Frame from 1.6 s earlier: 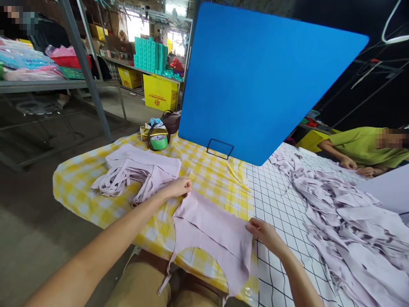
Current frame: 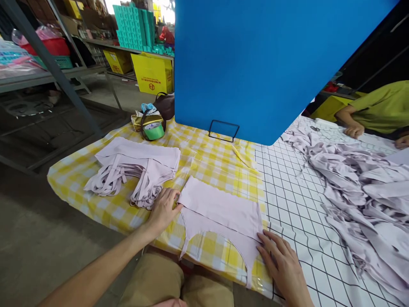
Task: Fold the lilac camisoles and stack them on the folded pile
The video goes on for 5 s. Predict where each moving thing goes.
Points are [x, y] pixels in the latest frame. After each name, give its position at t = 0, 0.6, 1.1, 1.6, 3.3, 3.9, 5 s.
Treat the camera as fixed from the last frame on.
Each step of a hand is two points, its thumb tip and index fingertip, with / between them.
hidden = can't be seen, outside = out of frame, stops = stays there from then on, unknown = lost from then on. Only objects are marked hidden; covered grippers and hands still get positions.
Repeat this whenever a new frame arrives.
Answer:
left hand: [178, 202]/[180, 197] [175, 202]/[184, 194] [190, 202]/[197, 193] [196, 208]/[201, 191] [262, 271]/[269, 246] outside/[290, 304] [260, 273]/[244, 267]
right hand: [260, 247]/[256, 234] [263, 242]/[255, 234] [269, 233]/[265, 219] [270, 237]/[272, 224] unknown

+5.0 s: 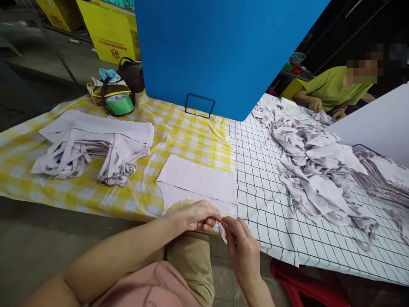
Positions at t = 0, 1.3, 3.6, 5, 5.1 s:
lilac camisole: [198, 187] [195, 182] [191, 189] [192, 182] [192, 182]
left hand: [227, 220]/[215, 219] [214, 192]/[216, 195] [179, 199]/[185, 182] [181, 191]/[179, 200] [179, 193]/[179, 200]
right hand: [226, 225]/[219, 222] [221, 193]/[219, 198] [180, 275]/[174, 252] [179, 193]/[181, 207] [179, 193]/[180, 207]

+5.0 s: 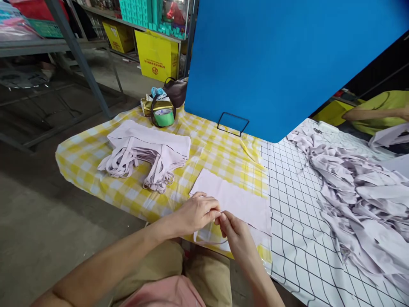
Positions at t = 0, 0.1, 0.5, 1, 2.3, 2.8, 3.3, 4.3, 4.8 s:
left hand: [220, 211]/[217, 219] [218, 212]/[216, 219] [213, 211]/[208, 216] [218, 214]/[206, 217] [216, 200]/[215, 201] [212, 204]/[215, 204] [207, 206]/[217, 204] [205, 211]/[217, 204] [217, 202]/[225, 191]
right hand: [219, 212]/[217, 227] [219, 212]/[216, 226] [215, 216]/[214, 212] [218, 217]/[211, 218] [223, 199]/[219, 203] [221, 211]/[224, 206] [207, 261]/[206, 246] [211, 266]/[203, 260] [247, 223]/[246, 207]

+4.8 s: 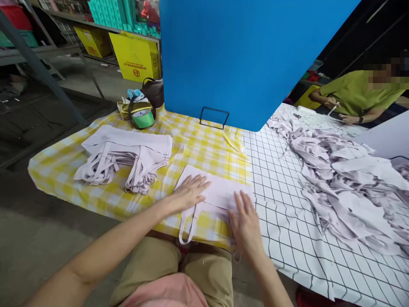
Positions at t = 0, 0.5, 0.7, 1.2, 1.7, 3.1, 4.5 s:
lilac camisole: [215, 196] [214, 198] [215, 196] [217, 191] [221, 167] [208, 207] [210, 189]
left hand: [203, 195]/[209, 184] [188, 172]/[184, 165] [189, 171]/[186, 171] [191, 163]/[190, 164] [182, 151]/[189, 148] [178, 173]/[170, 178] [196, 197]/[202, 182]
right hand: [231, 211]/[231, 197] [254, 193]/[254, 195] [247, 187]/[251, 195] [250, 186]/[251, 190] [274, 189]/[272, 189] [244, 195]/[249, 202] [178, 237]/[175, 233]

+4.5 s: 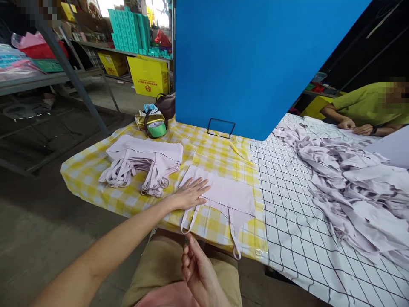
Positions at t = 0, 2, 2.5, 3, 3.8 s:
lilac camisole: [219, 194] [216, 197] [223, 195] [174, 176] [153, 159]
left hand: [205, 201]/[211, 188] [193, 173]/[188, 170] [191, 173]/[189, 172] [88, 128]/[87, 122] [123, 138]/[123, 132]
right hand: [190, 238]/[186, 236] [251, 190]/[255, 195] [257, 185]/[260, 192] [224, 156]/[227, 161] [178, 144]/[179, 147]

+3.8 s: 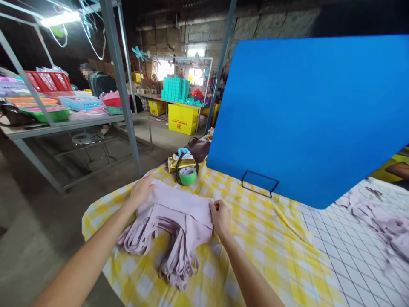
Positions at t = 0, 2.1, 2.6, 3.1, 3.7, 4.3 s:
right hand: [211, 200]/[212, 205] outside [404, 293]/[389, 287] outside outside unknown

